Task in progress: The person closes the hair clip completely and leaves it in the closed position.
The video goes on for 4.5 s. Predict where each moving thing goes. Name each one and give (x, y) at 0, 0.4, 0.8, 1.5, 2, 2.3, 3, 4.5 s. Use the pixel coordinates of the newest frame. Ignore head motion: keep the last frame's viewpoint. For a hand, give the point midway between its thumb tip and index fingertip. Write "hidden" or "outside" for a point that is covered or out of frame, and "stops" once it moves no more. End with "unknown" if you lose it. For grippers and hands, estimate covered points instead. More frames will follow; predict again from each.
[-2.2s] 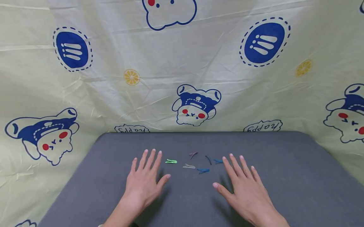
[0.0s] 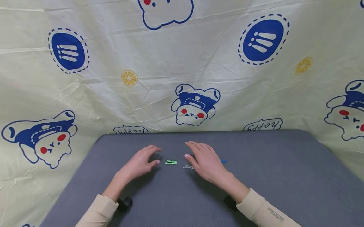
green snap hair clip: (171, 162) (171, 162) (171, 162) (171, 162) (170, 162) (171, 163) (171, 162) (179, 154)
right hand: (192, 150) (186, 151) (182, 154) (180, 160) (179, 162) (179, 162) (180, 161) (187, 156)

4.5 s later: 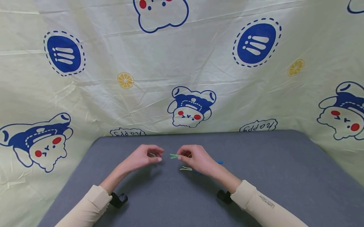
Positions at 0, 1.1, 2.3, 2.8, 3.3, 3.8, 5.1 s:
green snap hair clip: (176, 156) (187, 162) (198, 178) (195, 183) (192, 185) stops
left hand: (170, 155) (177, 162) (189, 177) (196, 184) stops
right hand: (184, 157) (193, 163) (205, 178) (202, 182) (200, 184) stops

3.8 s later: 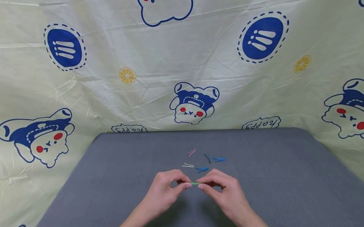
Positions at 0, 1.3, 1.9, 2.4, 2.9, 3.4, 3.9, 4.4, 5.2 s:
green snap hair clip: (195, 183) (194, 183) (194, 185) (190, 188) (185, 185) (181, 185) (176, 182) stops
left hand: (198, 184) (198, 184) (195, 186) (191, 188) (185, 186) (182, 185) (178, 183) (177, 184) (176, 168)
right hand: (204, 183) (202, 182) (201, 186) (199, 190) (194, 187) (191, 185) (187, 184) (185, 185) (192, 172)

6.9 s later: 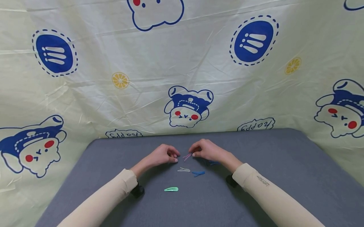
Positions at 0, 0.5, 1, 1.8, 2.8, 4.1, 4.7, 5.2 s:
pink snap hair clip: (188, 156) (188, 157) (189, 157) (191, 155) (194, 155) (199, 176) (195, 181) (192, 182)
left hand: (185, 157) (186, 157) (185, 156) (183, 157) (184, 157) (190, 175) (196, 179) (197, 182)
right hand: (197, 153) (195, 155) (196, 155) (199, 153) (203, 155) (209, 173) (205, 180) (202, 181)

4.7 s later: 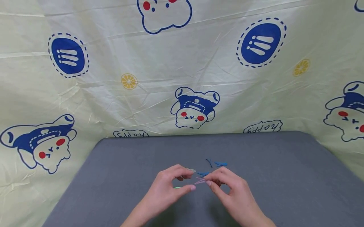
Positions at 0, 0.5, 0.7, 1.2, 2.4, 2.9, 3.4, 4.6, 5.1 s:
pink snap hair clip: (202, 180) (199, 181) (199, 181) (199, 186) (199, 186) (197, 186) (195, 184) (195, 188) (195, 189)
left hand: (202, 179) (203, 182) (202, 182) (201, 185) (199, 186) (197, 186) stops
right hand: (211, 180) (209, 181) (210, 180) (209, 183) (206, 185) (205, 186) (204, 185) (204, 189) (204, 185)

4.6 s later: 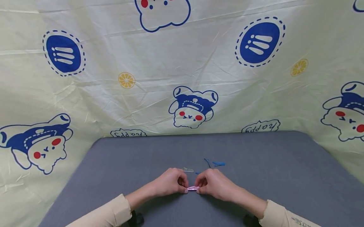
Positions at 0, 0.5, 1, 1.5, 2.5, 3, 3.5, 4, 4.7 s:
light gray snap hair clip: (188, 170) (188, 170) (188, 170) (188, 170) (187, 171) (190, 164) (196, 164) (200, 171) (200, 181)
left hand: (194, 189) (193, 186) (189, 171) (186, 169) (186, 169) (185, 166) (188, 163) (191, 170) (197, 181)
right hand: (202, 189) (202, 185) (199, 173) (197, 169) (196, 169) (199, 165) (204, 164) (209, 170) (209, 180)

